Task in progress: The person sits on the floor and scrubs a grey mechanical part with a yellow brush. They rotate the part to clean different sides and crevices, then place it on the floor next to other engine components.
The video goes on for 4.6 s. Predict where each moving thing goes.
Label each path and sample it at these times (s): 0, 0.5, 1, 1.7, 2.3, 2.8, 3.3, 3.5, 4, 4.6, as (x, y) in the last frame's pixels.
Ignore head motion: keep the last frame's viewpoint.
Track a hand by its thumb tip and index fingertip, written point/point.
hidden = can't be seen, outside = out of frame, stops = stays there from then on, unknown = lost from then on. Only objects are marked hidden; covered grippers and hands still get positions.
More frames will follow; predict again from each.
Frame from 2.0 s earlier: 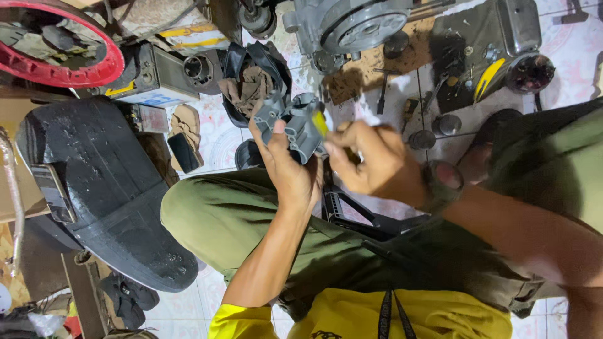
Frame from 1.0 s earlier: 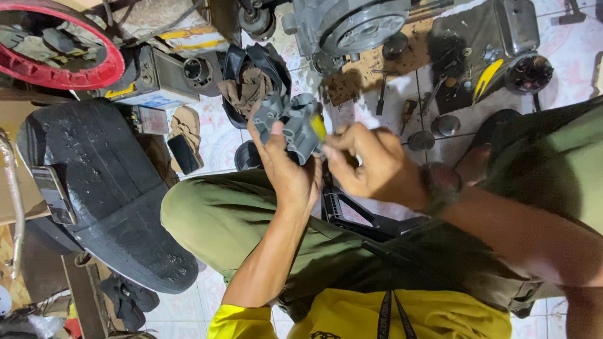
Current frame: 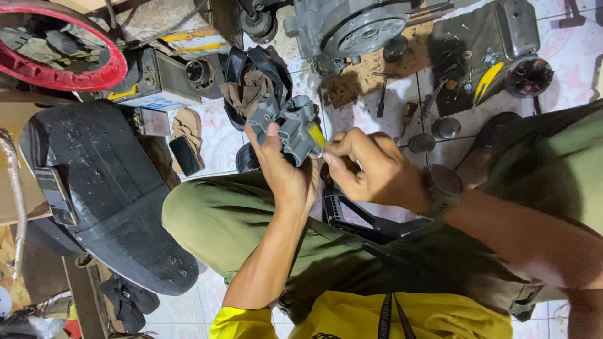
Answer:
left hand: (271, 136)/(260, 120) (271, 132)/(263, 115) (258, 123)/(243, 104) (266, 129)/(252, 107) (266, 126)/(256, 108) (276, 127)/(267, 108) (268, 128)/(254, 105) (277, 131)/(263, 110) (270, 129)/(253, 108) (272, 129)/(256, 108)

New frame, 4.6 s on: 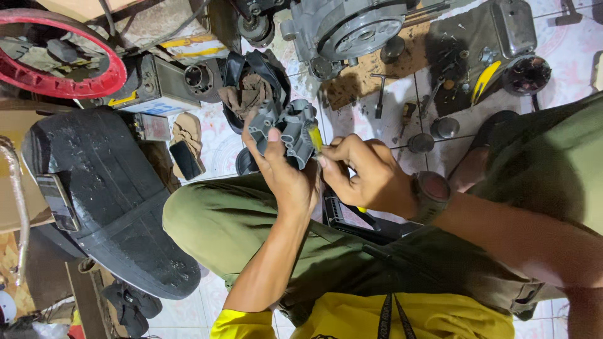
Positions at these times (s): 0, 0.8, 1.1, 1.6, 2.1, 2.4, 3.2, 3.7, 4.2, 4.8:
right hand: (324, 154)/(333, 159) (323, 145)/(333, 148) (324, 144)/(331, 146) (321, 158)/(329, 159) (322, 145)/(327, 145) (326, 146)/(334, 148) (322, 161)/(330, 164) (320, 144)/(329, 146) (321, 158)/(328, 159) (324, 153)/(331, 154)

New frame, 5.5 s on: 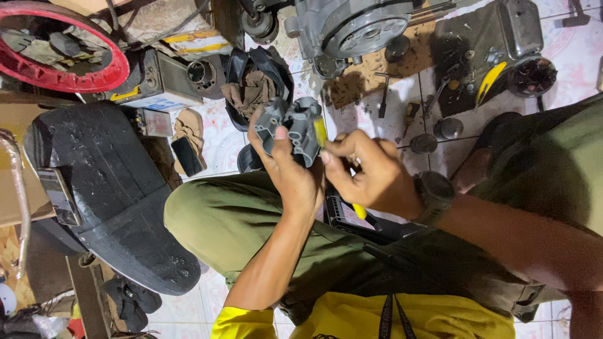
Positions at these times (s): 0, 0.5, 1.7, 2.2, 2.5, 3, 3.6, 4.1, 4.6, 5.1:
left hand: (277, 130)/(259, 111) (277, 131)/(260, 112) (274, 130)/(259, 111) (274, 129)/(259, 109) (278, 129)/(263, 110) (280, 128)/(263, 108) (271, 127)/(259, 108) (267, 126)/(254, 106) (265, 122)/(250, 99) (271, 128)/(263, 112)
right hand: (330, 159)/(337, 161) (326, 148)/(334, 148) (323, 152)/(331, 152) (324, 158)/(331, 157) (326, 156)/(331, 156) (330, 139)/(338, 139) (328, 151)/(334, 151) (331, 157)/(338, 155) (329, 163)/(336, 160) (327, 163)/(334, 161)

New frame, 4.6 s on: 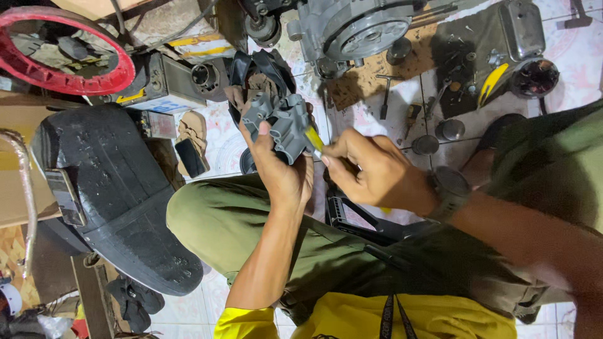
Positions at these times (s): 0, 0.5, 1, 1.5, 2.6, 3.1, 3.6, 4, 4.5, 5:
grey metal engine part: (279, 125) (284, 126) (281, 124) (281, 126) (279, 125) (284, 128) (279, 128) (281, 135) (284, 139) (299, 143)
yellow brush: (340, 167) (338, 164) (339, 168) (337, 165) (339, 170) (339, 162) (339, 169) (346, 174) (347, 174) (376, 123)
left hand: (262, 122)/(248, 100) (269, 129)/(261, 113) (265, 127)/(252, 110) (262, 121)/(250, 106) (260, 127)/(240, 105) (269, 132)/(246, 111) (262, 130)/(242, 111) (263, 137)/(250, 116) (268, 144)/(256, 122) (277, 145)/(271, 126)
right hand: (326, 162)/(333, 158) (323, 162)/(331, 160) (325, 165)/(333, 160) (326, 159)/(332, 156) (327, 164)/(332, 161) (327, 152)/(333, 149) (328, 163)/(333, 158) (333, 167)/(337, 160) (334, 164)/(336, 157) (368, 116)/(370, 110)

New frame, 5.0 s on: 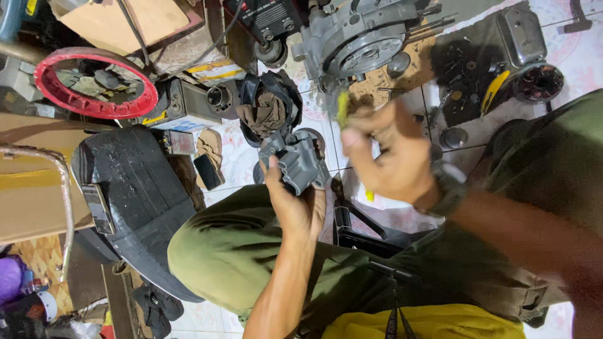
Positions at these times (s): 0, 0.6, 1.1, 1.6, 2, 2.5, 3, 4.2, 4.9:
grey metal engine part: (295, 161) (309, 124) (311, 99) (322, 102) (328, 101) (325, 105) (326, 110) (327, 116) (330, 122)
yellow brush: (353, 142) (375, 74) (378, 57) (385, 48) (380, 40) (373, 47) (367, 63) (371, 67) (375, 59)
left hand: (275, 164)/(270, 147) (294, 115)/(300, 98) (289, 78)/(323, 86) (296, 76)/(322, 90) (298, 64)/(310, 72) (298, 69)/(295, 108) (303, 73)/(302, 107) (311, 84)/(321, 102) (311, 92)/(326, 96)
right hand: (346, 136)/(348, 131) (363, 80)/(363, 60) (369, 72)/(372, 50) (359, 70)/(359, 59) (352, 70)/(353, 62) (347, 87)/(349, 83) (341, 101)/(342, 98) (343, 117)/(344, 105) (346, 107)/(353, 100)

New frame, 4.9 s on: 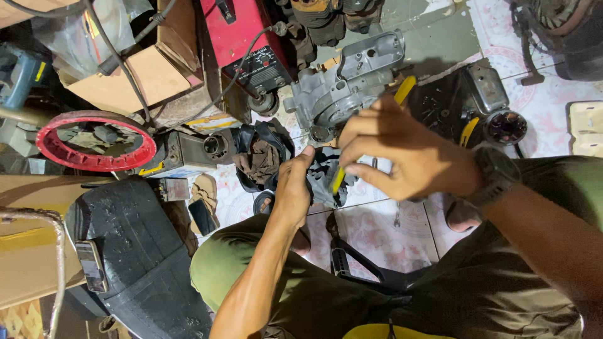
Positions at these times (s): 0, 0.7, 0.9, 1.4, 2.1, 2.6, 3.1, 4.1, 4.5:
yellow brush: (367, 136) (368, 132) (365, 137) (362, 149) (362, 147) (368, 136) (366, 139) (368, 138) (374, 130)
left hand: (307, 152)/(320, 151) (305, 155)/(320, 158) (305, 155)/(319, 155) (307, 153)/(303, 171) (308, 153)/(302, 173) (305, 157)/(318, 153) (307, 155)/(315, 165) (307, 159)/(312, 167) (308, 160)/(321, 159)
right hand: (343, 176)/(349, 171) (342, 176)/(347, 173) (340, 180)/(343, 173) (339, 191)/(341, 186) (341, 193)/(342, 188) (345, 176)/(348, 173) (340, 177)/(343, 174) (340, 176)/(344, 173) (347, 164)/(347, 162)

